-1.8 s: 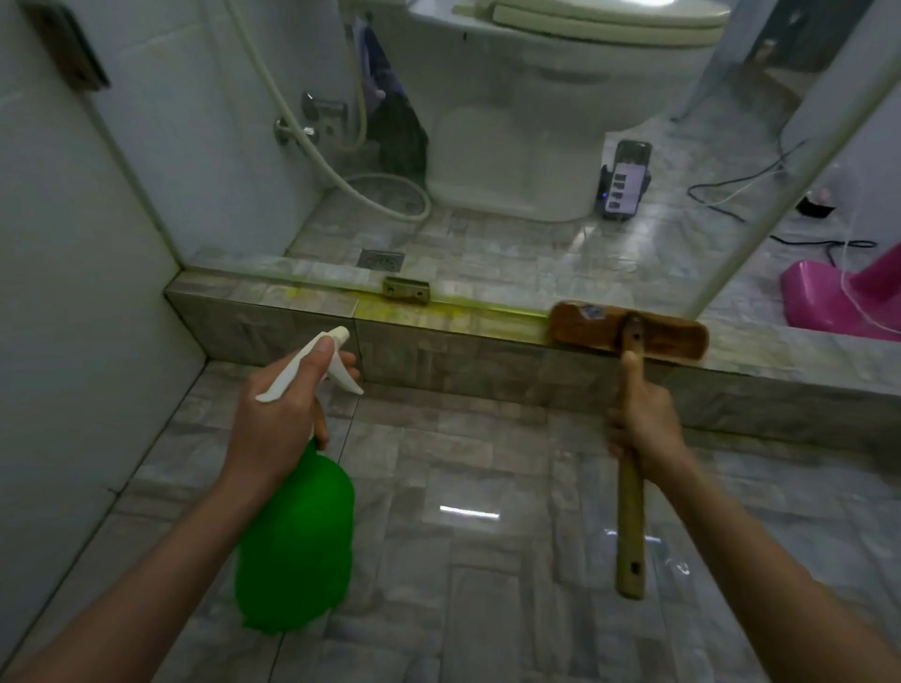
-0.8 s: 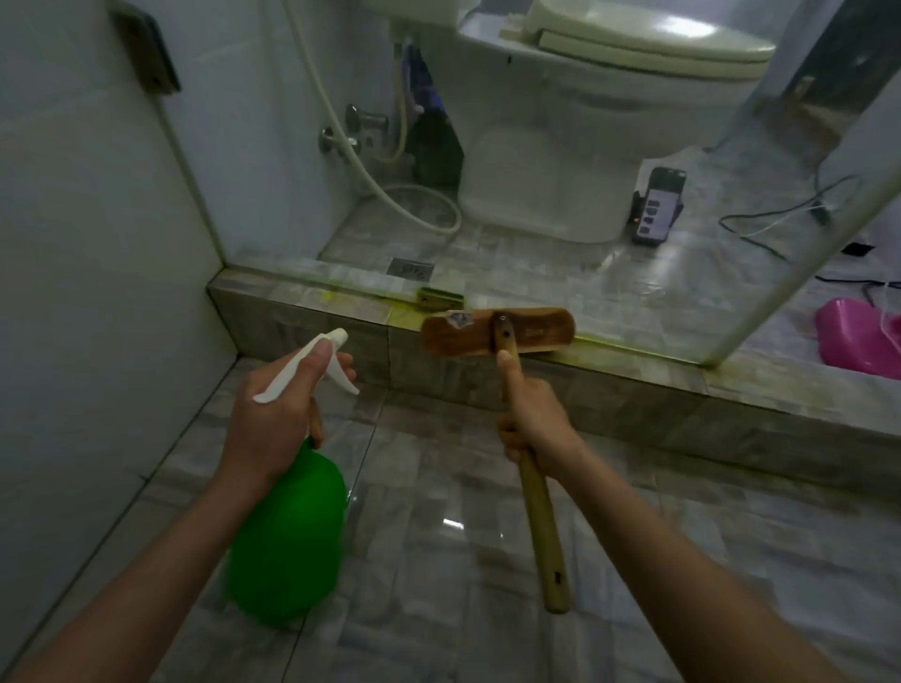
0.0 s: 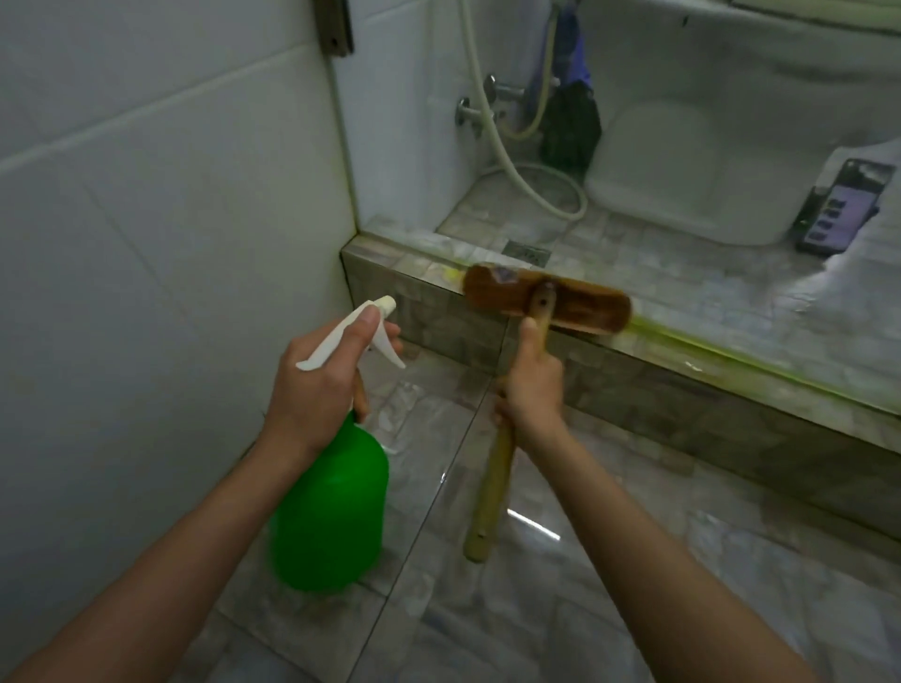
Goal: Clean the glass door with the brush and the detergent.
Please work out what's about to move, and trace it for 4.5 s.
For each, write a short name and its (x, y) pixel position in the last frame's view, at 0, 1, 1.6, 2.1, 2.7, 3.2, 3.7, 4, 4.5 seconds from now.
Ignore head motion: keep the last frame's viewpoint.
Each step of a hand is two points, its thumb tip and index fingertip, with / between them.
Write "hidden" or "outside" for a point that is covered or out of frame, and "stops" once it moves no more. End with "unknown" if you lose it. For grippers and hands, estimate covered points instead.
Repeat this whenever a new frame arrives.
green spray bottle: (332, 482) (215, 504) (247, 479) (237, 464) (293, 502) (406, 506) (504, 509) (529, 501) (481, 523)
wooden scrub brush with yellow bristles: (535, 335) (427, 299) (467, 231) (466, 230) (535, 257) (773, 351) (900, 464) (690, 387) (817, 369)
left hand: (368, 303)/(395, 319) (243, 303)/(293, 318) (268, 290)/(313, 302) (257, 274)/(288, 288) (327, 283)/(371, 303) (465, 310)/(499, 332) (574, 326)/(604, 340) (587, 309)/(623, 337) (556, 324)/(580, 338)
right hand: (531, 318)/(514, 365) (420, 288)/(410, 334) (457, 248)/(472, 249) (459, 255)/(493, 277) (526, 280)/(554, 296) (753, 370)/(775, 398) (888, 451)/(850, 514) (683, 369)/(664, 423) (805, 356)/(762, 415)

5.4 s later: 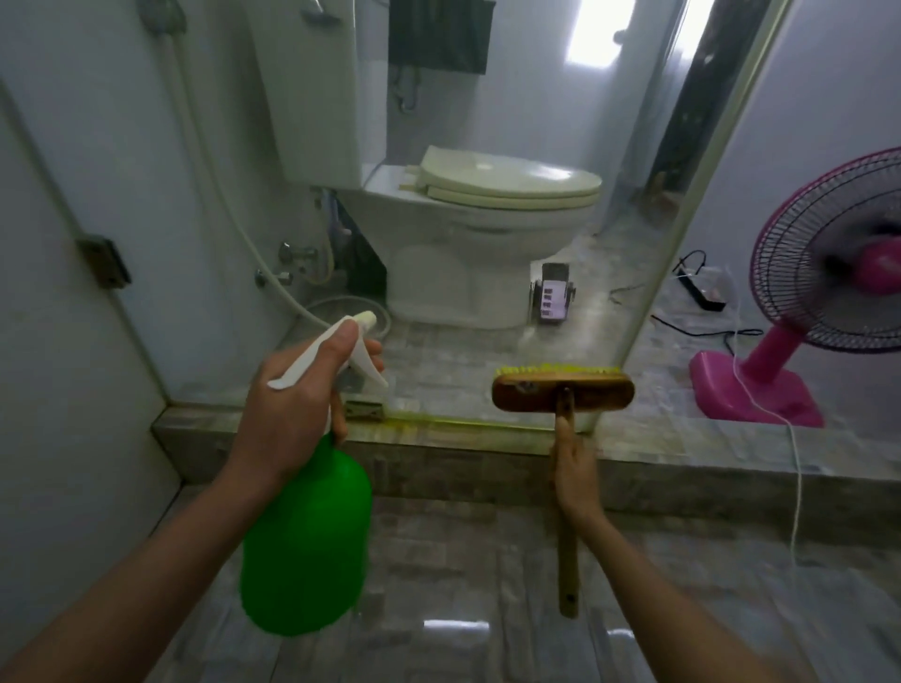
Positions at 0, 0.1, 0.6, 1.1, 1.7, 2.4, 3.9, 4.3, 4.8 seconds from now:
green spray bottle: (308, 514) (309, 506) (247, 451) (117, 423) outside outside (232, 448) (257, 531) (235, 551)
wooden scrub brush with yellow bristles: (565, 420) (561, 403) (502, 322) (416, 293) (286, 289) (152, 154) (528, 222) (525, 457) (543, 461)
left hand: (342, 322)/(374, 347) (342, 312)/(377, 339) (254, 215)/(304, 247) (98, 173)/(169, 201) outside/(12, 207) outside (241, 263)/(288, 278) (262, 356)/(292, 358) (227, 365)/(264, 378)
right hand: (561, 417)/(555, 456) (554, 397)/(549, 443) (489, 322)/(483, 372) (401, 300)/(398, 348) (263, 297)/(276, 338) (131, 166)/(166, 229) (514, 233)/(508, 286) (518, 448)/(517, 501) (539, 443)/(533, 499)

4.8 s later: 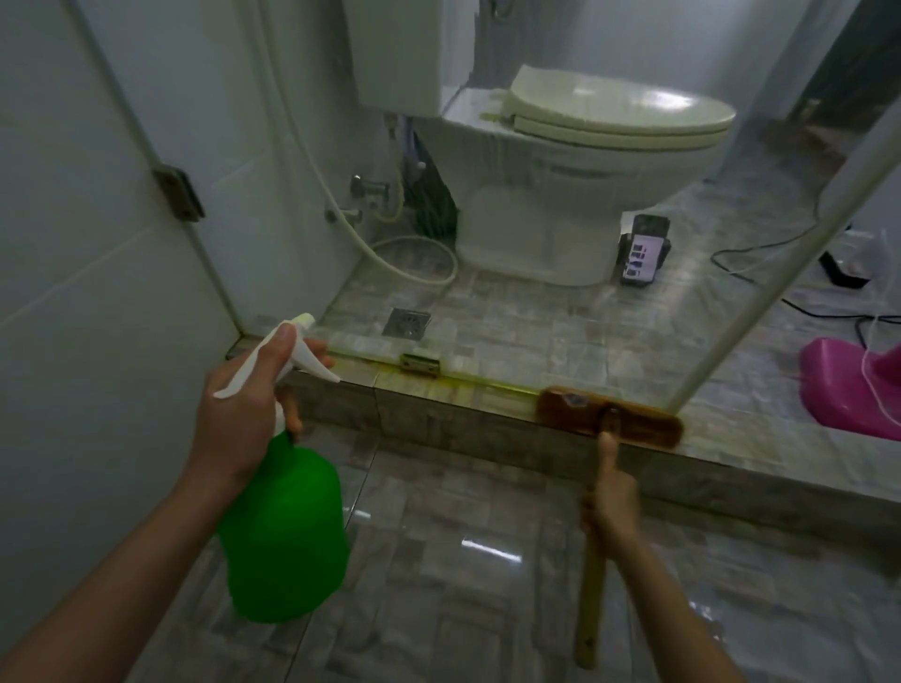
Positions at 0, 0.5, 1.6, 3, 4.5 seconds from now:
green spray bottle: (284, 507) (323, 506) (401, 385) hidden hidden
wooden scrub brush with yellow bristles: (607, 451) (604, 395) outside hidden hidden
left hand: (282, 323)/(320, 336) (346, 322)/(378, 344) (434, 158)/(470, 172) unknown
right hand: (605, 431)/(589, 487) (600, 385)/(582, 437) outside unknown

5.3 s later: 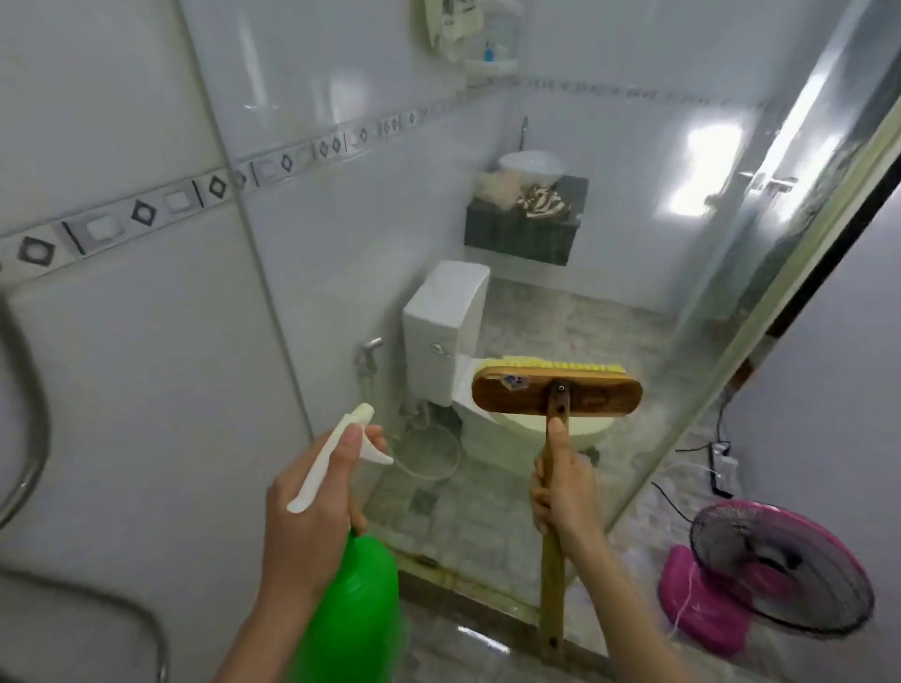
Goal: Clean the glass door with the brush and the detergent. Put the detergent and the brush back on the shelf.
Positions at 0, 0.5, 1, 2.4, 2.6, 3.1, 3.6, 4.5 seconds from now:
green spray bottle: (352, 584) outside hidden hidden hidden hidden hidden hidden
wooden scrub brush with yellow bristles: (558, 423) (448, 473) outside hidden hidden hidden hidden hidden
left hand: (346, 425)/(385, 437) outside unknown
right hand: (553, 420)/(547, 476) (448, 470)/(465, 524) outside unknown

